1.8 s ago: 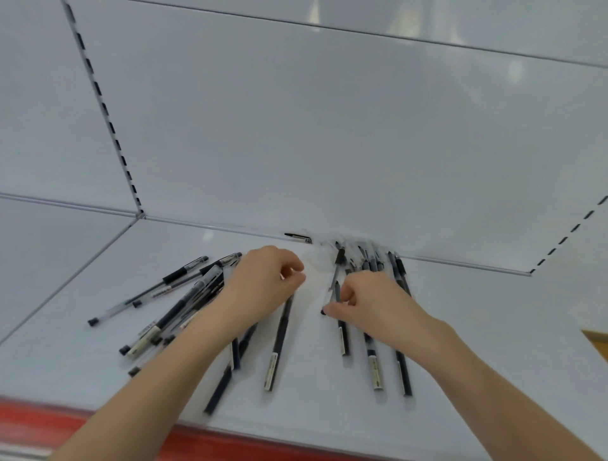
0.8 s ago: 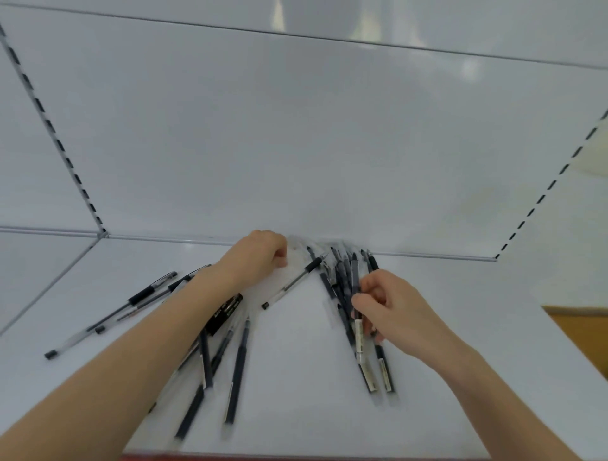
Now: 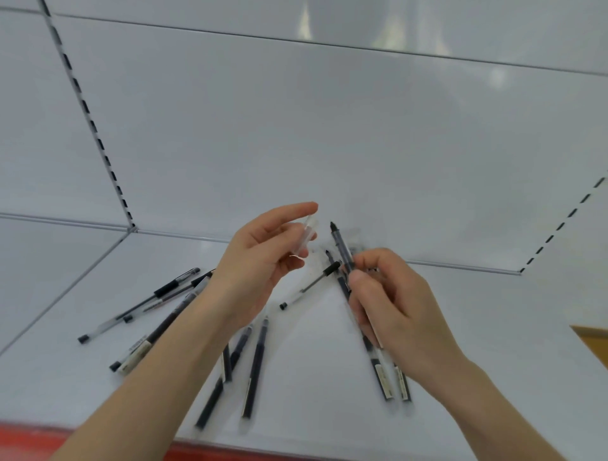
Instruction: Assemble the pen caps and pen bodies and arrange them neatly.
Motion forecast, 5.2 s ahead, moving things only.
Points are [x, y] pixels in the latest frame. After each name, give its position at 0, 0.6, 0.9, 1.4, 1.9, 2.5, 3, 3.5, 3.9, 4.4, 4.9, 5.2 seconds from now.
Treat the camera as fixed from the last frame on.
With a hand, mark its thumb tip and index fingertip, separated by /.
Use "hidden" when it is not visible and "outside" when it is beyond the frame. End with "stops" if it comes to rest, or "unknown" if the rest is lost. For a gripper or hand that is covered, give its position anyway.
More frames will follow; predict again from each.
black rollerball pen: [353, 280] [355, 278] [350, 301] [346, 298] [309, 365] [305, 386] stops
black rollerball pen: [370, 350] [370, 350] [370, 350] [370, 350] [370, 350] [379, 352] [409, 320] [355, 324] [378, 311] [374, 332] [367, 329] [349, 367]
translucent pen cap: [304, 236] [310, 234] [302, 238] [320, 244] [306, 309] hidden hidden hidden hidden hidden hidden hidden
translucent pen cap: hidden hidden hidden hidden hidden hidden [339, 268] [323, 257] [328, 261] [319, 264] [337, 276] [328, 308]
left hand: [304, 228]/[322, 208] [305, 228]/[308, 223] [306, 228]/[309, 217] [315, 228]/[325, 216] [312, 287]/[314, 282] [338, 316]/[353, 306] [341, 252]/[350, 243] [317, 238]/[325, 228] [326, 249]/[338, 239] [326, 259]/[322, 243] [337, 263]/[346, 254] [329, 287]/[337, 284]
right hand: [347, 268]/[342, 284] [355, 279]/[346, 284] [340, 289]/[334, 304] [333, 277]/[335, 302] [368, 307]/[378, 322] [375, 344]/[378, 344] [387, 315]/[394, 304] [342, 315]/[343, 317] [364, 298]/[364, 299] [356, 313]/[352, 318] [351, 310]/[349, 328] [348, 317]/[352, 337]

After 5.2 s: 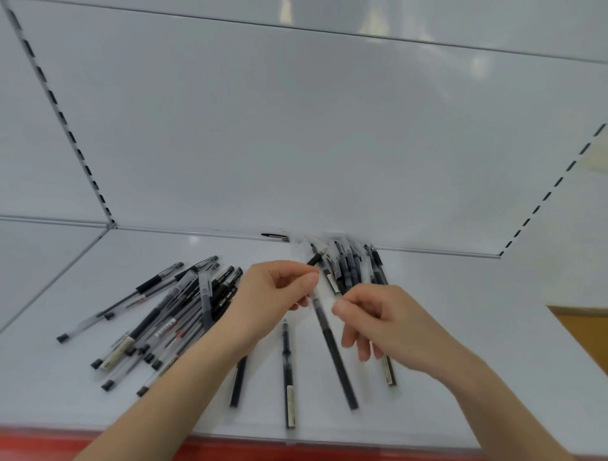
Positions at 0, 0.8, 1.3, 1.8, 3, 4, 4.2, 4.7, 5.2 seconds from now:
black rollerball pen: [333, 352] [313, 374] stops
black rollerball pen: hidden [342, 289] [360, 283] [363, 278] [334, 289] [341, 364] stops
clear gel pen with black grip: [288, 287] [288, 287] [288, 287] [288, 287] [288, 287] [286, 288] [283, 271] [269, 261] [276, 265]
pen cap with black clip: hidden hidden hidden hidden hidden hidden hidden [313, 274] [349, 221]
translucent pen cap: hidden hidden hidden [297, 234] [304, 225] [315, 315] hidden hidden hidden
left hand: [313, 276]/[321, 272] [285, 242]/[279, 251] [295, 250]/[289, 252] [294, 244]/[296, 234] [299, 218]/[302, 208] [283, 277]/[282, 280] [279, 263]/[282, 267] [267, 259]/[278, 254] [294, 256]/[299, 256]
right hand: [332, 304]/[337, 323] [337, 297]/[350, 302] [359, 307]/[359, 295] [355, 288]/[356, 294] [339, 297]/[330, 301] [330, 335]/[340, 345] [338, 278]/[342, 290] [317, 270]/[320, 274] [352, 207]/[347, 216]

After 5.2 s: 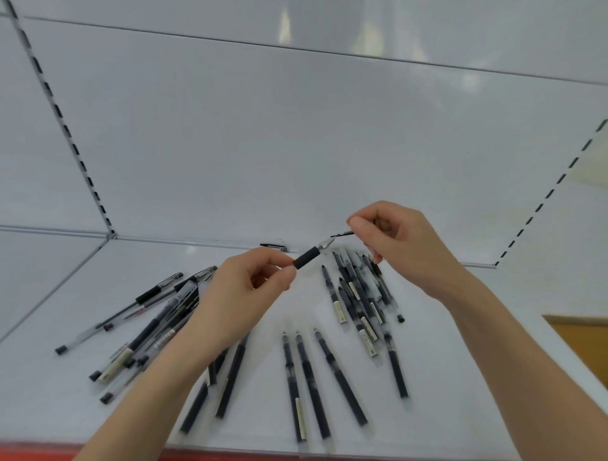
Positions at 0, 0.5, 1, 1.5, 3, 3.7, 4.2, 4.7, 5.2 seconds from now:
clear gel pen with black grip: [275, 276] [276, 282] [240, 301] [185, 320] hidden hidden hidden hidden hidden
pen cap with black clip: [347, 233] [330, 260] [290, 276] [219, 285] hidden hidden hidden hidden hidden
clear gel pen with black grip: [386, 288] [386, 288] [386, 288] [386, 288] [386, 288] [393, 298] [399, 259] [335, 256] [314, 267]
pen cap with black clip: [274, 246] [274, 246] [274, 246] [274, 246] [416, 290] [439, 285] [441, 266] [410, 223] [371, 235]
left hand: [293, 267]/[298, 267] [296, 276]/[301, 281] [256, 291]/[263, 302] [191, 307]/[194, 306] [385, 290]/[372, 269] [401, 285]/[374, 276] [397, 258]/[392, 263] [343, 253]/[353, 256] [326, 263]/[338, 269]
right hand: [350, 219]/[346, 227] [329, 245]/[324, 256] [313, 236]/[305, 242] [272, 247]/[277, 245] [418, 291]/[410, 293] [441, 287]/[433, 291] [441, 262]/[439, 268] [411, 207]/[412, 218] [354, 224]/[357, 241]

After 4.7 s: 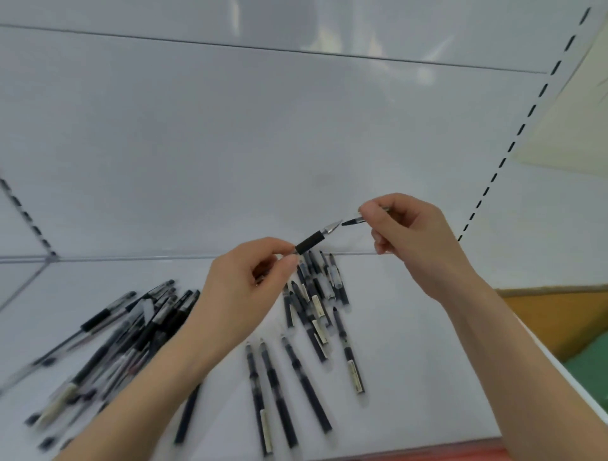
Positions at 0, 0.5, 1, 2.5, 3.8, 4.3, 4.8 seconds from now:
clear gel pen with black grip: [283, 261] [265, 274] [199, 304] hidden hidden hidden hidden
pen cap with black clip: [358, 220] [320, 236] [230, 267] hidden hidden hidden hidden
black rollerball pen: hidden hidden hidden [309, 280] [303, 286] [290, 300] [237, 347]
translucent pen cap: hidden hidden hidden [247, 243] [244, 240] [255, 242] [223, 291]
left hand: [297, 255]/[304, 258] [279, 267]/[290, 273] [202, 295]/[207, 307] [248, 249]/[257, 245] [237, 248]/[248, 237] [258, 240]/[262, 223] [230, 276]/[228, 265]
right hand: [360, 202]/[362, 214] [304, 225]/[309, 242] [282, 267]/[289, 286] [315, 284]/[314, 295] [319, 293]/[307, 296] [284, 294]/[292, 319] [316, 285]/[323, 304]

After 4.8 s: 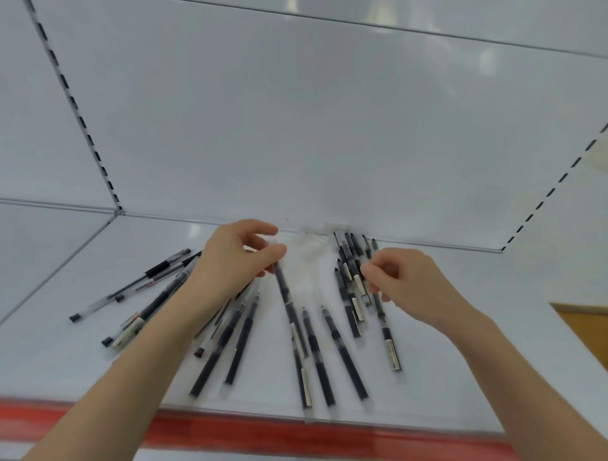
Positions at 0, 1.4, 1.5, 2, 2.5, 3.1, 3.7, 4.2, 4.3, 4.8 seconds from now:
black rollerball pen: [290, 306] [276, 344] stops
black rollerball pen: hidden [397, 260] [387, 261] [385, 268] [379, 264] [358, 273] [356, 272] [256, 330] [253, 335] [253, 335]
translucent pen cap: hidden [319, 225] [315, 224] [318, 222] [306, 211] [314, 209] [322, 214] hidden hidden hidden
left hand: [282, 244]/[281, 233] [328, 231]/[333, 223] [325, 230]/[328, 220] [330, 229]/[338, 220] [305, 198]/[321, 194] [313, 194]/[331, 191] [324, 213]/[328, 198] [267, 266]/[263, 253] [272, 267]/[264, 251] [310, 234]/[302, 229]
right hand: [362, 263]/[367, 283] [391, 268]/[388, 273] [385, 273]/[382, 277] [383, 278]/[377, 281] [380, 277]/[373, 287] [358, 283]/[347, 282] [342, 267]/[344, 287] [340, 285]/[351, 291] [336, 293]/[351, 293] [374, 289]/[379, 292]

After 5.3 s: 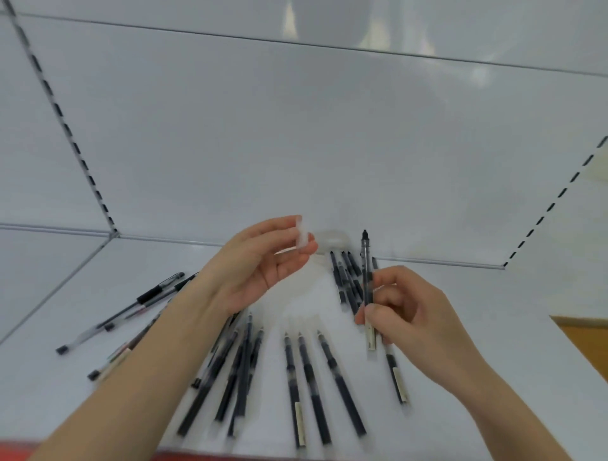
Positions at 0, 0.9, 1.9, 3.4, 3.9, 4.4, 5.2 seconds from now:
black rollerball pen: [368, 290] [356, 290] [348, 311] [275, 350] stops
black rollerball pen: hidden hidden hidden [382, 291] [348, 289] [356, 291] [262, 329]
translucent pen cap: [301, 231] [302, 247] [310, 253] hidden hidden hidden hidden
translucent pen cap: hidden hidden hidden hidden [307, 219] [326, 231] hidden
left hand: [301, 231]/[309, 219] [302, 248]/[317, 229] [316, 247]/[313, 236] [305, 251]/[306, 251] [303, 210]/[308, 199] [324, 226]/[325, 216] [268, 267]/[273, 260]
right hand: [357, 304]/[364, 291] [360, 300]/[344, 295] [335, 301]/[333, 319] [375, 277]/[378, 289] [339, 282]/[341, 305] [345, 281]/[349, 306] [330, 285]/[341, 288]

